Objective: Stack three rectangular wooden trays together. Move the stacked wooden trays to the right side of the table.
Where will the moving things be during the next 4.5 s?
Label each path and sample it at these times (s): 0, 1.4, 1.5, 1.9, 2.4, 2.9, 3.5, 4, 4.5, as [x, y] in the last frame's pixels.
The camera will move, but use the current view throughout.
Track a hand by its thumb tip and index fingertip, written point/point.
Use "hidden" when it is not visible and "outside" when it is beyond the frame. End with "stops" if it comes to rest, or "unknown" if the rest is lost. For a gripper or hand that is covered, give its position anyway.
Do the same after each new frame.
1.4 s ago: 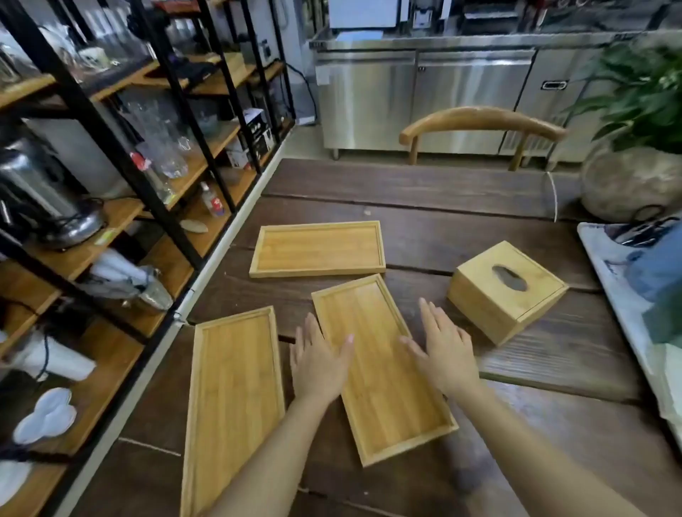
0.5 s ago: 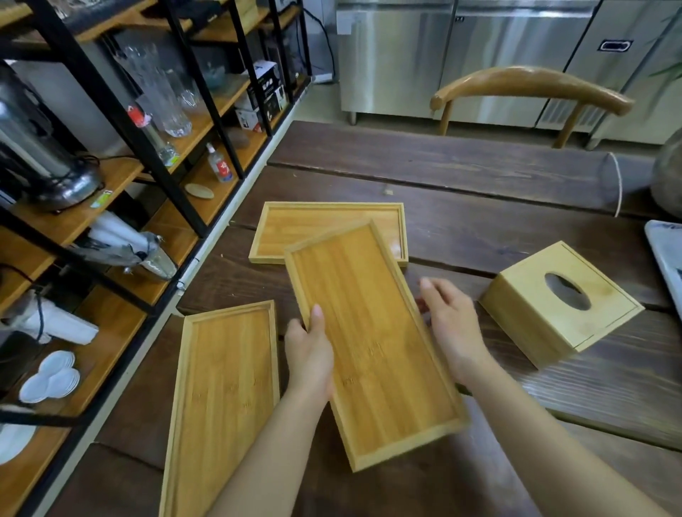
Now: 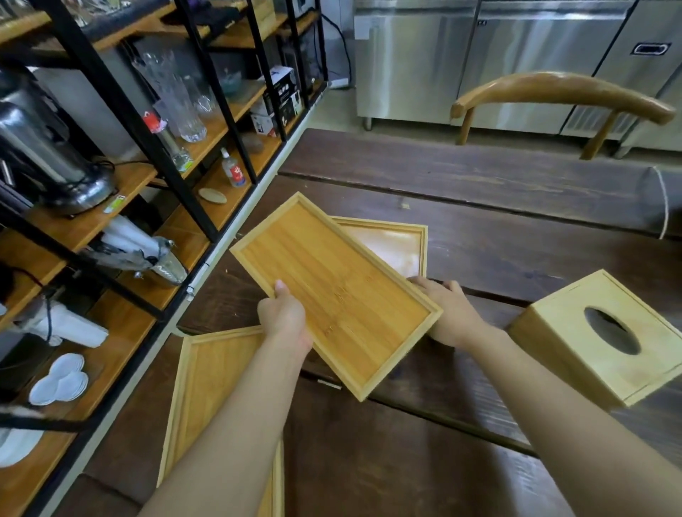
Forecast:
rectangular wooden tray: [335, 292] [386, 304] [389, 306] [398, 317] [397, 366] [237, 445] [200, 474] [210, 476] [241, 477]
rectangular wooden tray: [213, 400] [213, 400] [213, 400] [213, 400] [213, 400] [213, 400] [257, 462] outside outside
left hand: [280, 283]/[285, 295] [350, 303]/[341, 298] [354, 303]/[345, 295] [357, 292]/[347, 281] [353, 326]/[347, 313] [201, 419]/[205, 396] [171, 463]/[171, 420] [178, 469]/[177, 428] [203, 447]/[207, 406]
right hand: [408, 304]/[392, 286] [440, 305]/[438, 297] [440, 306]/[440, 302] [440, 319]/[441, 316] [428, 357]/[425, 333] [288, 425]/[303, 410] [234, 460]/[271, 425] [250, 470]/[278, 425] [289, 459]/[301, 417]

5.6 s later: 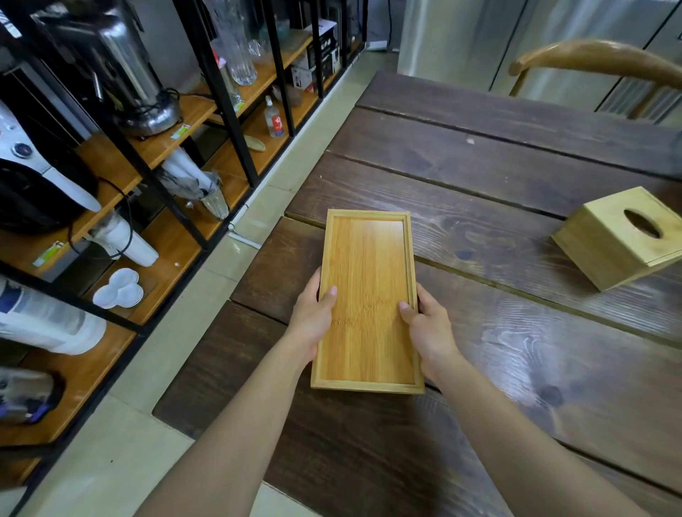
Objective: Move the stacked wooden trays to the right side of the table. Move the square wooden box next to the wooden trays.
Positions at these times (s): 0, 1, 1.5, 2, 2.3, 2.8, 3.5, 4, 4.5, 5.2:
rectangular wooden tray: [368, 298] [472, 346] [634, 426] outside outside outside outside outside outside outside
square wooden tissue box: [623, 236] [623, 236] [623, 236] [623, 236] [623, 236] [623, 236] [623, 236] [623, 236] [623, 236] [675, 202]
left hand: [335, 282]/[329, 264] [446, 328]/[435, 302] [607, 398]/[587, 363] [668, 342]/[650, 318] outside/[628, 334] [663, 420]/[666, 350] [676, 378]/[658, 315] outside/[659, 310] [617, 209]/[574, 185] [643, 210]/[608, 210]
right hand: [403, 299]/[399, 278] [517, 359]/[513, 332] outside/[677, 434] outside outside outside outside outside outside outside

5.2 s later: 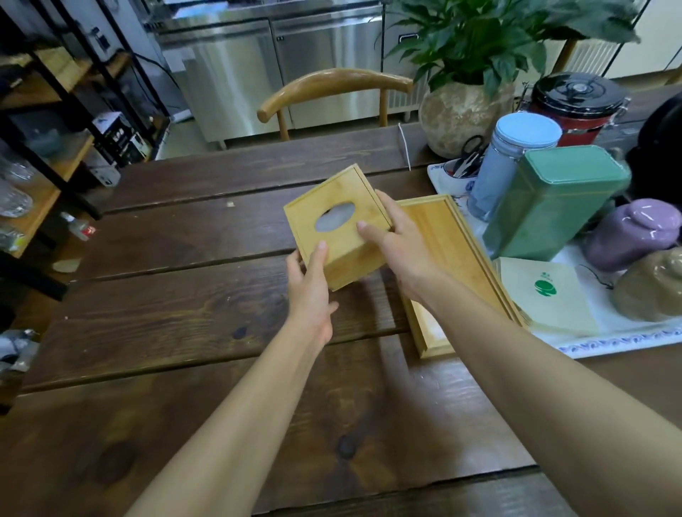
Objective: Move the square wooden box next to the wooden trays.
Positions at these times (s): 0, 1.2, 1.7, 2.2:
square wooden tissue box: [340, 227] [619, 447] [658, 422] [656, 413]
left hand: [322, 243]/[315, 245] [608, 469]/[560, 428] [662, 452]/[589, 403] [668, 451]/[587, 396]
right hand: [359, 220]/[363, 188] [657, 463]/[669, 425] outside outside

